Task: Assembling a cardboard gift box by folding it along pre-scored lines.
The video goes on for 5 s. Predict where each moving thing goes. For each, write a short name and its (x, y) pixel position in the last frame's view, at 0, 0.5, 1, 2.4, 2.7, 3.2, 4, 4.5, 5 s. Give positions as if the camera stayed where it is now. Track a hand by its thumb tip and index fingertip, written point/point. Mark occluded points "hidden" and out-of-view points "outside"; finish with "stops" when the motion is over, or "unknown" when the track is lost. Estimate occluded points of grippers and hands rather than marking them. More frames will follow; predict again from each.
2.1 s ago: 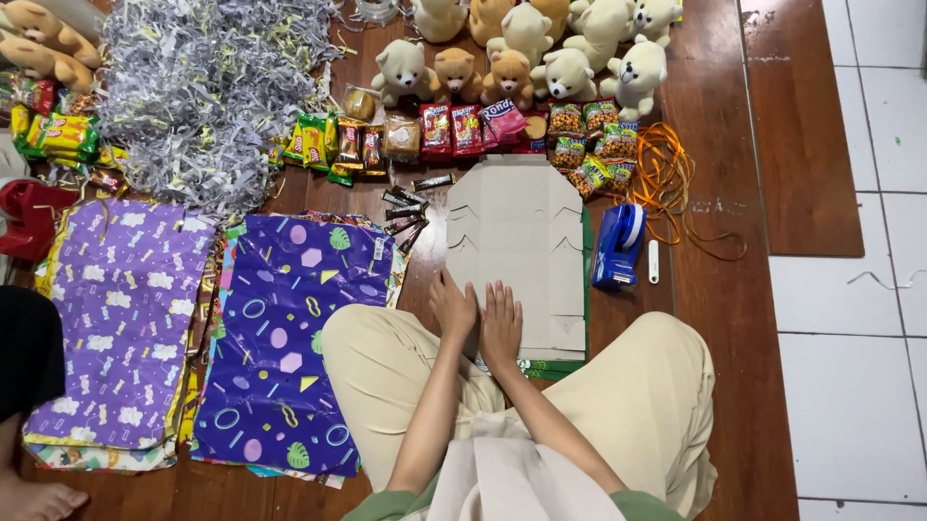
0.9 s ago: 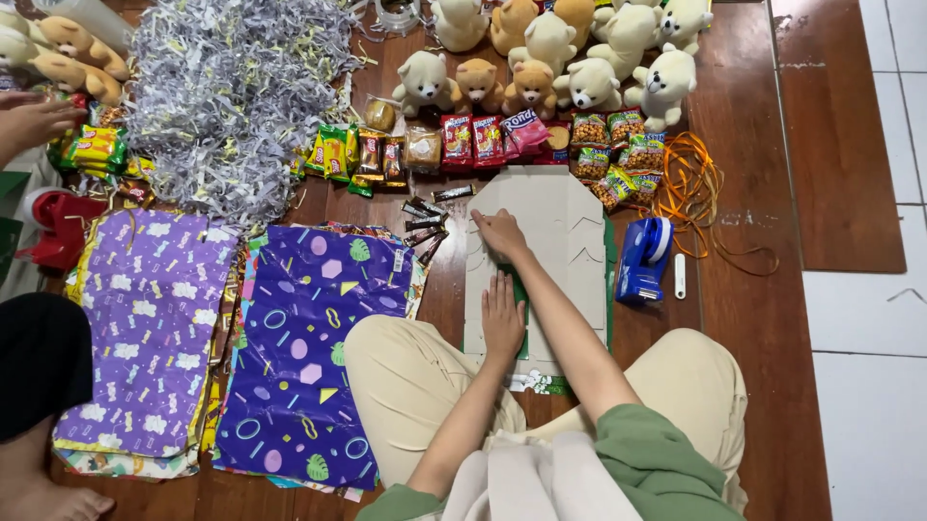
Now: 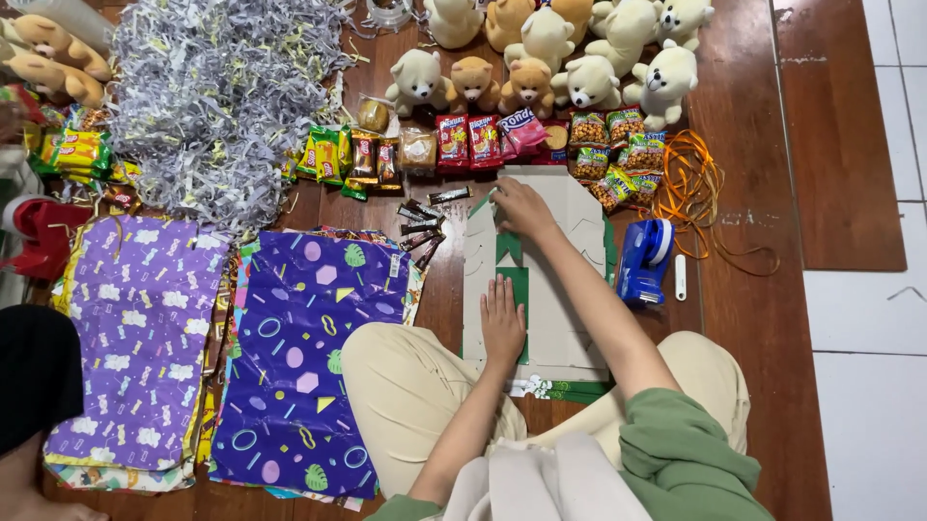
left hand: (523, 303)/(510, 278) (523, 305)/(510, 279) (523, 306)/(510, 280) (528, 302)/(514, 277) (527, 303)/(514, 279) (533, 308)/(521, 280) (566, 381)/(571, 361) (555, 343)/(553, 327) (562, 357)/(559, 325)
right hand: (501, 230)/(495, 202) (505, 213)/(502, 200) (491, 182)/(502, 197) (504, 226)/(499, 198) (489, 216)/(495, 198) (483, 216)/(494, 190) (593, 337)/(596, 331) (569, 340)/(559, 350) (593, 332)/(614, 310)

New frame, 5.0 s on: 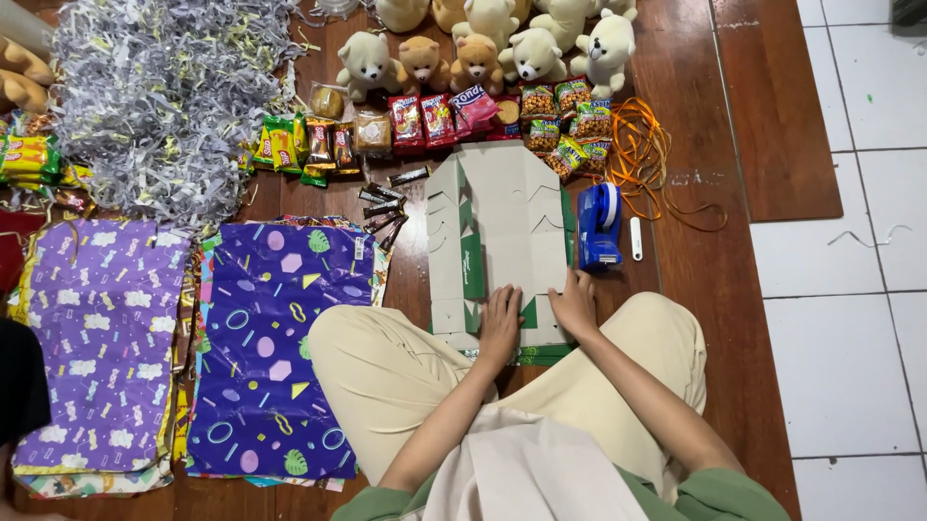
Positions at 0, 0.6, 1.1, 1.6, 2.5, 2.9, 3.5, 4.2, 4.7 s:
green and grey cardboard gift box: (511, 243) (501, 247) (503, 245) (499, 244) (501, 247) (499, 247) stops
right hand: (550, 290)/(569, 268) (533, 267)/(522, 263) (547, 219)/(549, 197) (531, 191)/(524, 199) (518, 211)/(559, 169) (517, 215)/(541, 162) (515, 210)/(529, 156) (508, 179)/(512, 182) (507, 193)/(517, 191)

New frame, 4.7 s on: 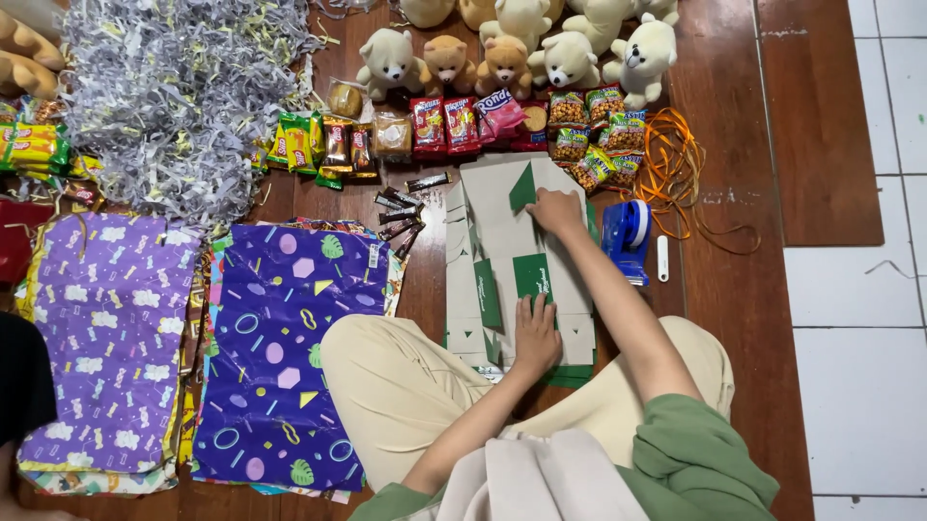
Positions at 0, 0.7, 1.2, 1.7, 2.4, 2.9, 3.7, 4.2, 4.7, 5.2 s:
green and grey cardboard gift box: (511, 262) (507, 263) (510, 262) (512, 263) (512, 263) (511, 264) (509, 275) (488, 276) (496, 276) (498, 272)
left hand: (554, 330)/(551, 306) (558, 307)/(541, 279) (562, 308)/(547, 279) (566, 300)/(548, 272) (560, 293)/(546, 267) (566, 293)/(543, 268) (454, 287)/(462, 283) (431, 277)/(428, 280) (488, 326)/(497, 286) (496, 313)/(508, 305)
right hand: (528, 205)/(538, 204) (517, 213)/(523, 210) (519, 200)/(529, 184) (517, 193)/(530, 173) (509, 208)/(526, 179) (510, 197)/(531, 172) (478, 290)/(489, 251) (489, 331)/(466, 316) (550, 350)/(528, 300) (583, 314)/(563, 306)

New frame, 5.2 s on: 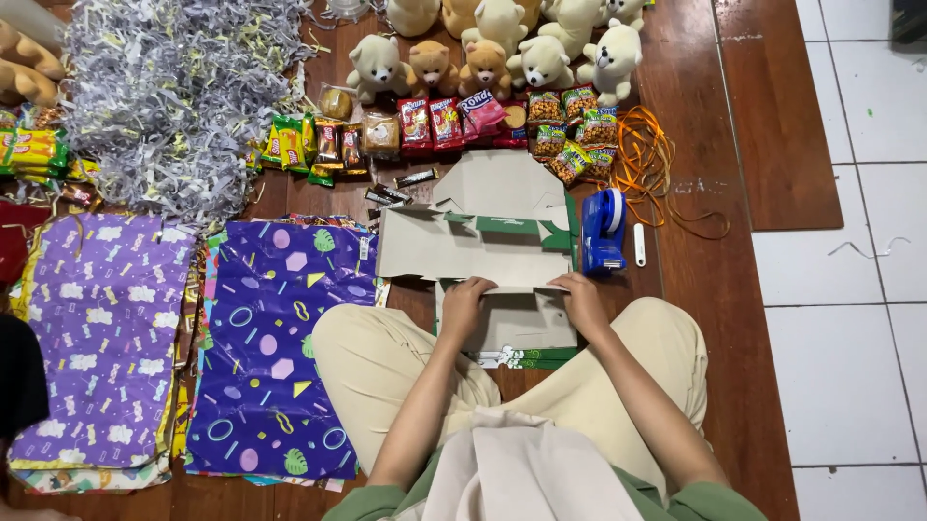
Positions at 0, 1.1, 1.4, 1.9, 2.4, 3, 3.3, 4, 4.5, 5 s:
green and grey cardboard gift box: (485, 256) (485, 256) (476, 240) (477, 236) (479, 235) (479, 239) (481, 242) stops
left hand: (484, 296)/(496, 288) (477, 299)/(494, 290) (490, 275)/(501, 263) (502, 255)/(504, 252) (508, 252)/(510, 250) (511, 252)/(507, 256) stops
right hand: (568, 293)/(548, 286) (554, 307)/(534, 294) (554, 260)/(535, 250) (536, 257)/(538, 255) (529, 254)/(531, 254) (532, 253)/(533, 254) (528, 259)/(521, 260) (526, 261)/(529, 262) stops

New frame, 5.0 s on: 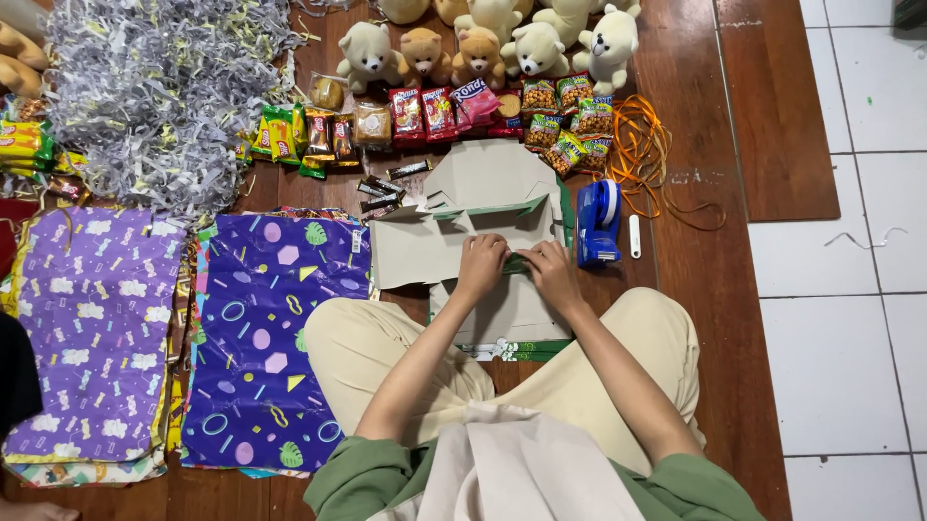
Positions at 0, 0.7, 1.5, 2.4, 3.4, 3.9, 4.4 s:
left hand: (509, 250)/(506, 254) (511, 257)/(508, 258) (461, 307)/(430, 285) (481, 277)/(481, 274) (508, 289)/(508, 260) (488, 277)/(491, 281) (493, 271)/(438, 275)
right hand: (525, 260)/(520, 255) (514, 271)/(516, 254) (508, 264)/(518, 263) (509, 265)/(512, 264) (528, 274)/(512, 254) (552, 245)/(546, 230) (539, 244)/(532, 235)

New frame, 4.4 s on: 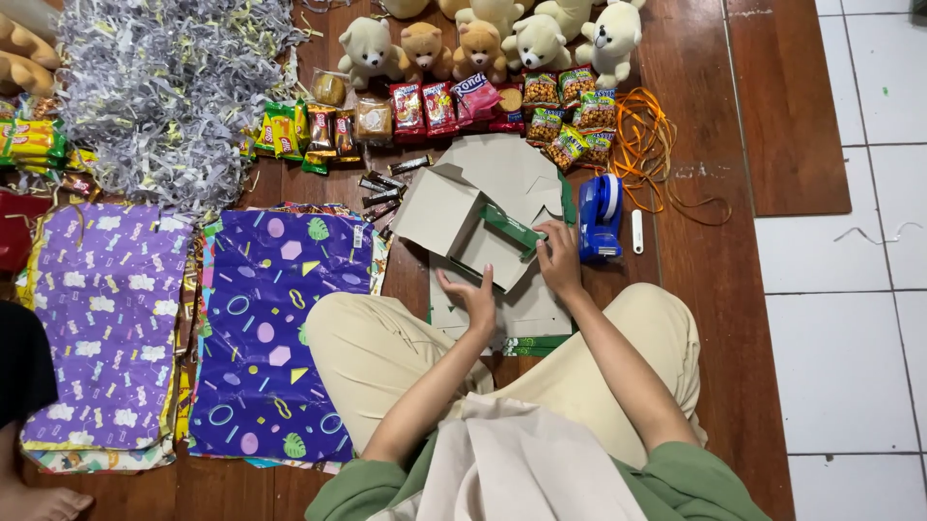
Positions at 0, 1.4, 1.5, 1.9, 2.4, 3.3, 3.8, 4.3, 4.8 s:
green and grey cardboard gift box: (478, 236) (492, 249) (494, 247) (504, 236) (500, 233) (501, 226) stops
left hand: (493, 265)/(439, 269) (458, 230)/(464, 211) (471, 220)/(481, 207) (495, 216)/(509, 200) (456, 267)/(465, 246) (425, 256)/(433, 263) (477, 264)/(480, 249) (482, 260)/(480, 258) (487, 260)/(484, 260)
right hand: (539, 238)/(532, 228) (524, 266)/(502, 248) (513, 277)/(494, 251) (517, 272)/(499, 252) (507, 260)/(504, 251) (510, 253)/(507, 249) (511, 255)/(502, 250) (512, 255)/(511, 254) (510, 259)/(508, 257)

